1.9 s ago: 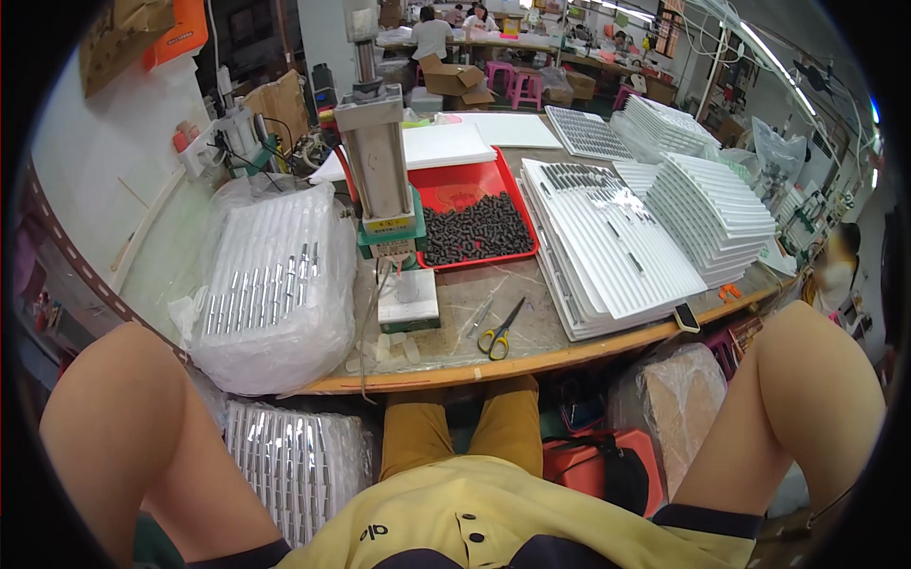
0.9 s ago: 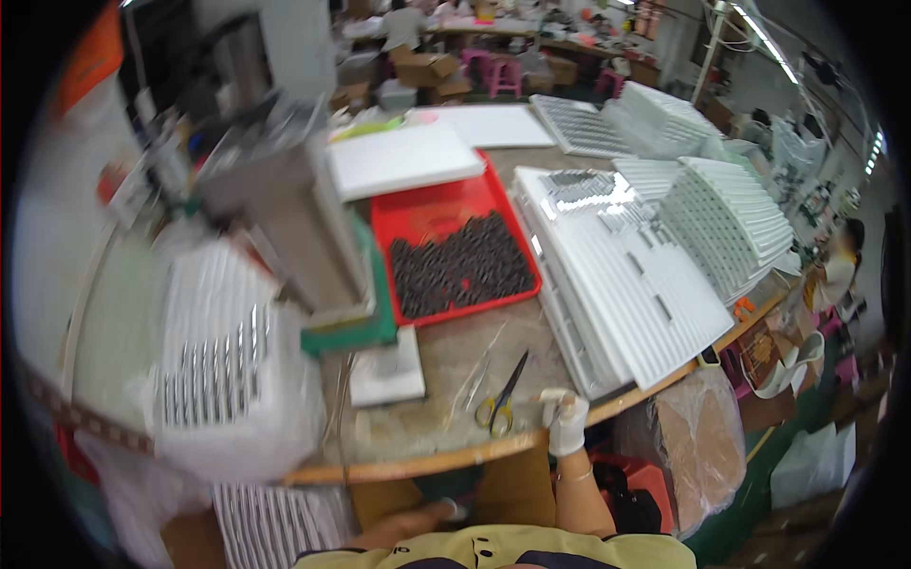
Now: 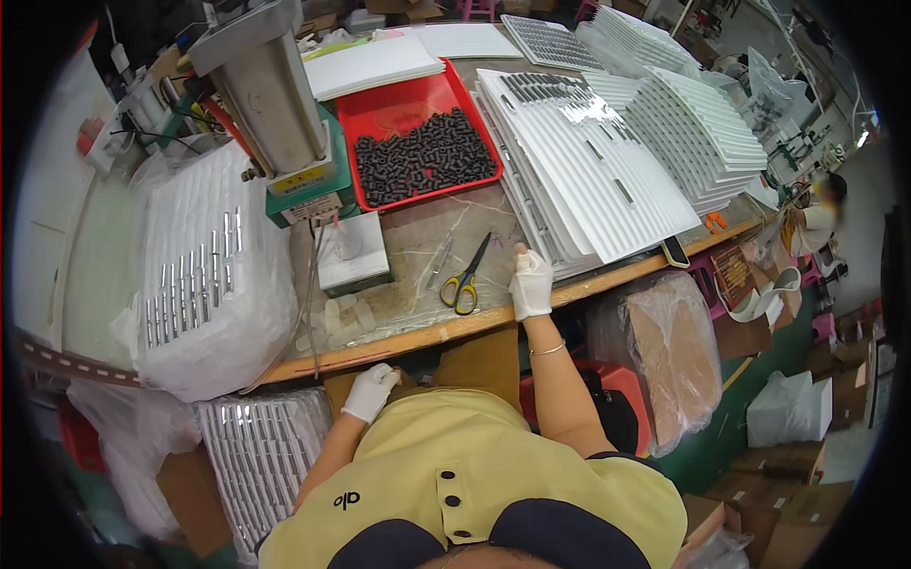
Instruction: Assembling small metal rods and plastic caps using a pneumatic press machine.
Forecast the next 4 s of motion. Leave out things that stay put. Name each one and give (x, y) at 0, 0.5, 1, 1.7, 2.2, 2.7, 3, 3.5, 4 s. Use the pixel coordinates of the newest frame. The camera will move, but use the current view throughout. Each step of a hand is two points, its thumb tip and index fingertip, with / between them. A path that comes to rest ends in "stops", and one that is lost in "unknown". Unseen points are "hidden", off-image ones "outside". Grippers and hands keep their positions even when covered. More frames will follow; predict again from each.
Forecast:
yellow-handled scissors: (464, 279) (466, 278) (477, 245) (481, 245) (480, 246) (504, 250) (509, 246) (509, 247) (517, 266)
left hand: (400, 374)/(398, 383) (418, 309)/(414, 294) (415, 331)/(410, 310) (375, 344)/(365, 320) (344, 339)/(336, 316) (246, 339)/(242, 319) (333, 354)/(334, 338) (378, 358)/(384, 348) (260, 309)/(253, 298)
right hand: (516, 248)/(514, 272) (461, 294)/(481, 285) (500, 259)/(500, 249) (487, 257)/(497, 242) (488, 259)/(494, 245) (505, 265)/(515, 251) (504, 262)/(519, 254) (506, 283)/(514, 262) (501, 281)/(514, 281)

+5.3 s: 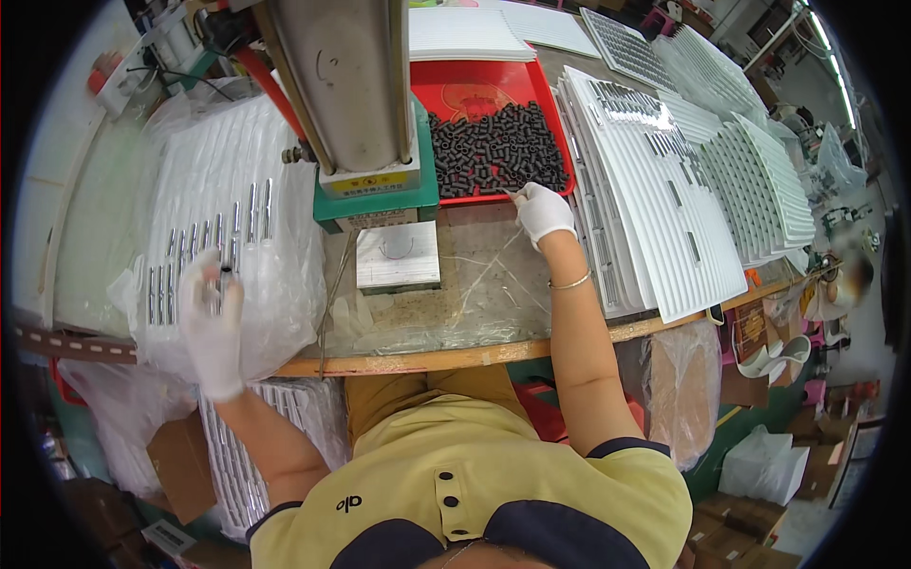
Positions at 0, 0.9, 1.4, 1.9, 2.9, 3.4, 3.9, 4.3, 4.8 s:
metal tweezers: (512, 193) (539, 174) hidden hidden (527, 196) (515, 195) (510, 203) (501, 240) (511, 276)
shiny metal tube: (223, 277) (411, 292) (417, 307) (421, 311) (416, 298) (417, 284) (419, 278) (433, 260) (459, 286)
left hand: (240, 294)/(227, 277) (412, 306)/(407, 290) (415, 321)/(412, 306) (420, 325)/(417, 311) (417, 314)/(414, 299) (417, 301)/(411, 284) (420, 294)/(413, 277) (434, 274)/(426, 260) (460, 294)/(456, 282)
right hand: (514, 195)/(521, 200) (546, 180)/(553, 185) (576, 193)/(579, 190) (558, 188)/(561, 188) (538, 200)/(542, 199) (520, 203)/(528, 204) (517, 208)/(524, 207) (515, 233)/(512, 231) (532, 283)/(532, 270)

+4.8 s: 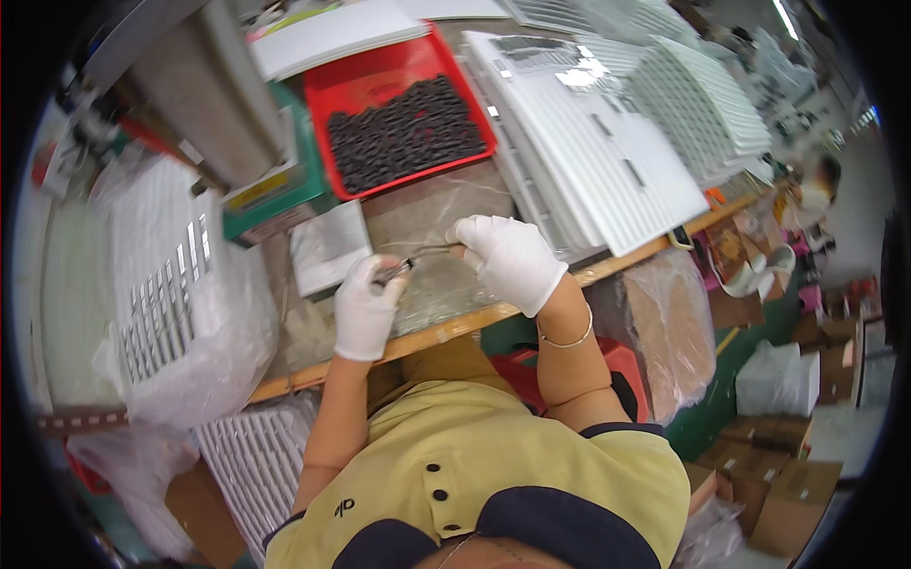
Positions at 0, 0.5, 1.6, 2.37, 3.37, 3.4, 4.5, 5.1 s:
metal tweezers: (443, 248) (629, 154) (423, 221) (466, 238) (443, 178) (441, 175) (423, 240) (610, 109)
shiny metal tube: (394, 270) (375, 281) (323, 243) stops
shiny metal tube: hidden hidden (189, 326) (189, 326) (163, 290) (178, 305) (385, 257) (377, 266)
slim silver metal sleeve: (632, 172) (631, 173) (327, 229) hidden hidden hidden hidden hidden
small black plastic cap: hidden hidden hidden hidden hidden hidden (398, 247) (382, 262)
left hand: (401, 279)/(395, 267) (383, 290)/(376, 277) (337, 249)/(325, 239) (325, 276)/(307, 261) (170, 293)/(168, 283) (185, 306)/(184, 294) (391, 266)/(384, 256) (383, 278)/(376, 268)
right hand: (466, 250)/(464, 237) (624, 173)/(639, 176) (401, 234)/(410, 205) (449, 247)/(447, 236) (445, 183)/(454, 180) (442, 179)/(451, 176) (435, 242)/(438, 232) (600, 126)/(614, 129)

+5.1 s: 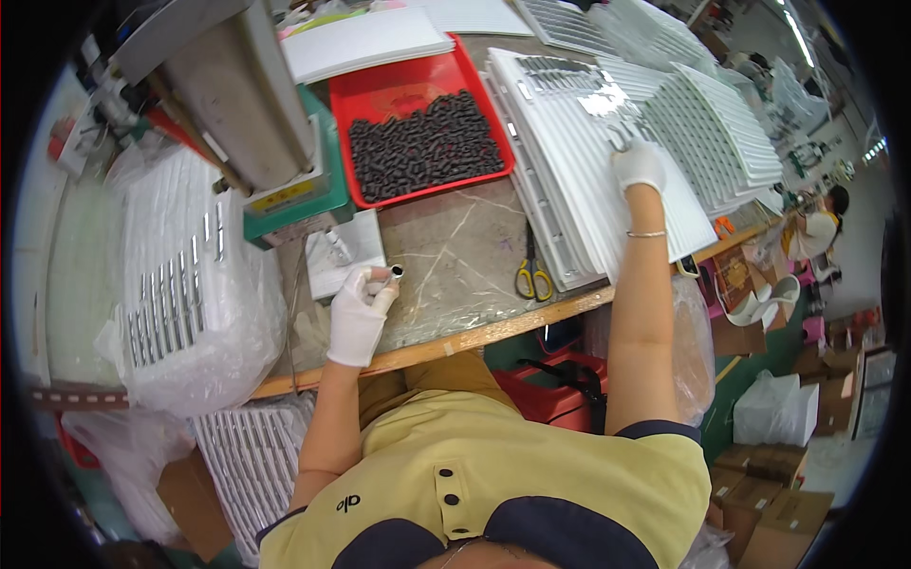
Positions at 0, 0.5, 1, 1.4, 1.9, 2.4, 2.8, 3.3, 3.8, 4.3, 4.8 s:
metal tweezers: (628, 135) (538, 188) (403, 277) (367, 232) (408, 230) (461, 228) (451, 258) (471, 175) (472, 183) (444, 234) hidden
shiny metal tube: (337, 250) (337, 250) (337, 250) (319, 251) (351, 302) (382, 300) (405, 321) (395, 304) (385, 288) (374, 270) (382, 275)
shiny metal tube: (391, 275) (386, 272) (366, 290) (341, 244) stops
shiny metal tube: (221, 245) (221, 245) (221, 245) (221, 245) (221, 245) (221, 245) (221, 245) (220, 239) (205, 253) (399, 259) (406, 264)
slim silver metal sleeve: hidden hidden hidden hidden (363, 276) (393, 274) (426, 304) hidden hidden hidden hidden
slim silver metal sleeve: (616, 142) (402, 249) (381, 275) (343, 234) (336, 234) stops
left hand: (396, 286)/(391, 276) (386, 285)/(379, 276) (385, 293)/(375, 284) (332, 253)/(318, 239) (360, 299)/(369, 295) (392, 301)/(399, 293) (411, 335)/(410, 327) (222, 253)/(207, 247) (216, 270)/(215, 261) (400, 275)/(392, 259) (406, 279)/(401, 265)
right hand: (618, 152)/(631, 155) (414, 248)/(419, 237) (383, 288)/(385, 263) (351, 247)/(361, 231) (367, 279)/(369, 247) (427, 232)/(408, 240) (483, 207)/(446, 236) (475, 184)/(490, 187) (473, 185)/(483, 183) (446, 242)/(448, 231) (520, 172)/(529, 153)

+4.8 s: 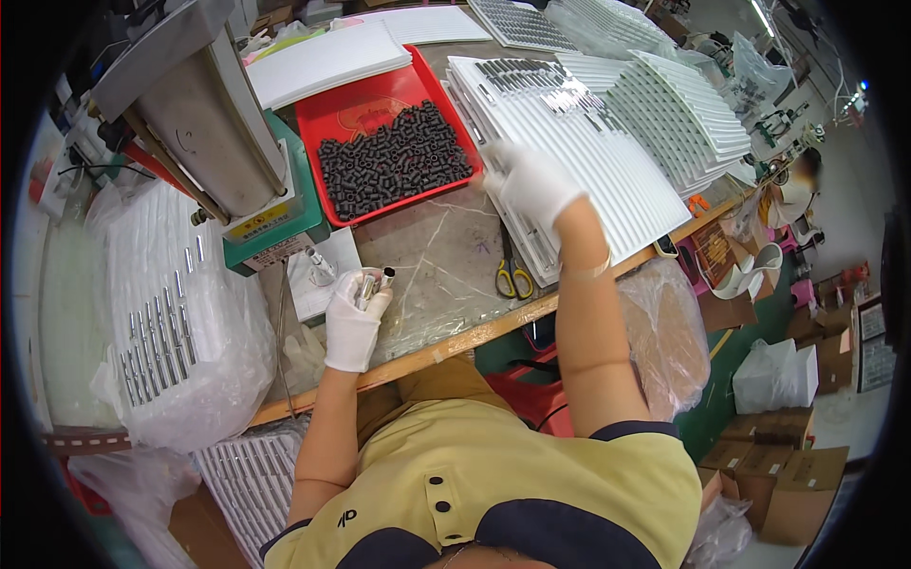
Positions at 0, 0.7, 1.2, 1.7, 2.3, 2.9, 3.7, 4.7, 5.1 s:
metal tweezers: hidden hidden (360, 274) (347, 249) (389, 284) (412, 274) (409, 179) (398, 260) (467, 171)
shiny metal tube: (363, 292) (324, 302) (328, 319) (334, 327) (342, 336) (268, 343) (188, 348) (344, 292) (350, 298)
shiny metal tube: (320, 266) (320, 266) (320, 266) (303, 270) (354, 326) (390, 326) hidden hidden hidden
shiny metal tube: (386, 279) (347, 288) (342, 306) (325, 262) (322, 269) stops
shiny metal tube: hidden hidden hidden hidden hidden hidden (196, 345) (361, 278) (374, 285)
slim silver metal sleeve: (313, 256) (313, 256) (313, 256) (332, 281) (358, 313) (392, 313) hidden hidden hidden
slim silver metal sleeve: hidden hidden (357, 292) (325, 254) (314, 257) stops
small black plastic cap: (389, 272) (353, 281) hidden hidden hidden hidden hidden hidden hidden
left hand: (387, 294)/(381, 280) (354, 303)/(343, 292) (359, 313)/(348, 300) (319, 273)/(303, 261) (368, 332)/(364, 327) (399, 330)/(399, 335) (209, 350)/(189, 345) (375, 296)/(364, 283) (380, 302)/(372, 290)
right hand: (488, 176)/(495, 156) (500, 95)/(512, 101) (357, 291)/(363, 273) (336, 263)/(342, 253) (365, 309)/(362, 297) (426, 236)/(385, 260) (415, 185)/(424, 187) (415, 261)/(415, 257) (491, 146)/(488, 138)

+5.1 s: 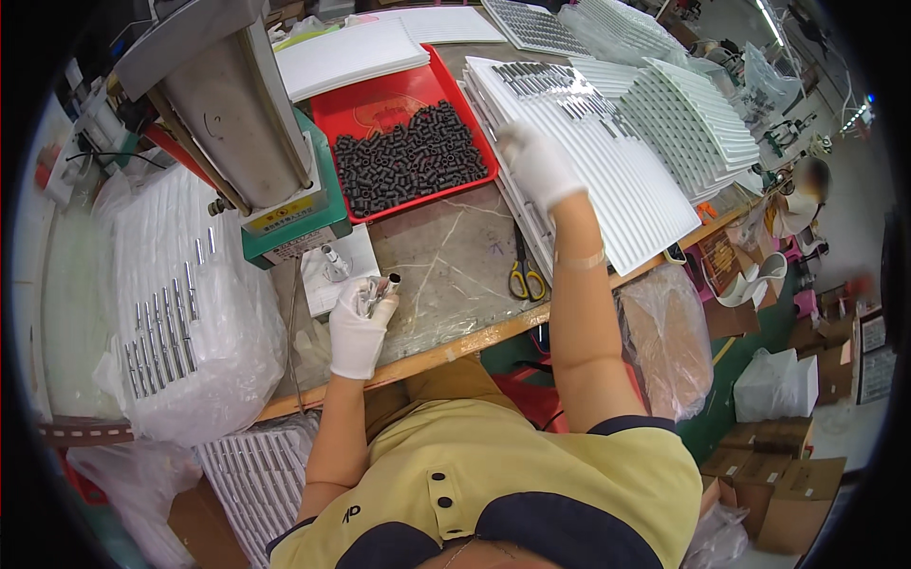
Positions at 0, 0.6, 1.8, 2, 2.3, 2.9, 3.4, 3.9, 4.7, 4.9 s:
metal tweezers: (484, 172) (559, 88) (352, 255) (362, 257) (378, 262) (420, 273) (420, 224) (420, 192) (422, 190) (421, 200)
shiny metal tube: (364, 296) (349, 296) (291, 296) (311, 319) (347, 319) (381, 325) (161, 309) (168, 328) (327, 306) (327, 308)
shiny metal tube: (336, 263) (336, 263) (296, 279) (325, 313) (365, 311) (396, 319) hidden hidden hidden hidden
shiny metal tube: (390, 283) (370, 277) (336, 265) stops
shiny metal tube: hidden hidden hidden hidden hidden hidden hidden (199, 316) (356, 290) (356, 293)
slim silver metal sleeve: (329, 252) hidden (289, 272) (318, 280) (370, 294) (407, 307) hidden hidden hidden hidden
left hand: (394, 300)/(386, 288) (375, 297)/(364, 286) (311, 289)/(310, 283) (334, 312)/(337, 307) (380, 321)/(365, 315) (413, 328)/(408, 329) (199, 314)/(175, 305) (204, 325)/(194, 315) (366, 304)/(348, 292) (364, 306)/(348, 295)
right hand: (507, 148)/(504, 140) (546, 100)/(551, 107) (340, 277)/(348, 255) (356, 278)/(360, 243) (365, 295)/(366, 286) (437, 224)/(404, 260) (438, 189)/(444, 197) (420, 194)/(427, 191) (422, 194)/(432, 192) (422, 200)/(432, 198)

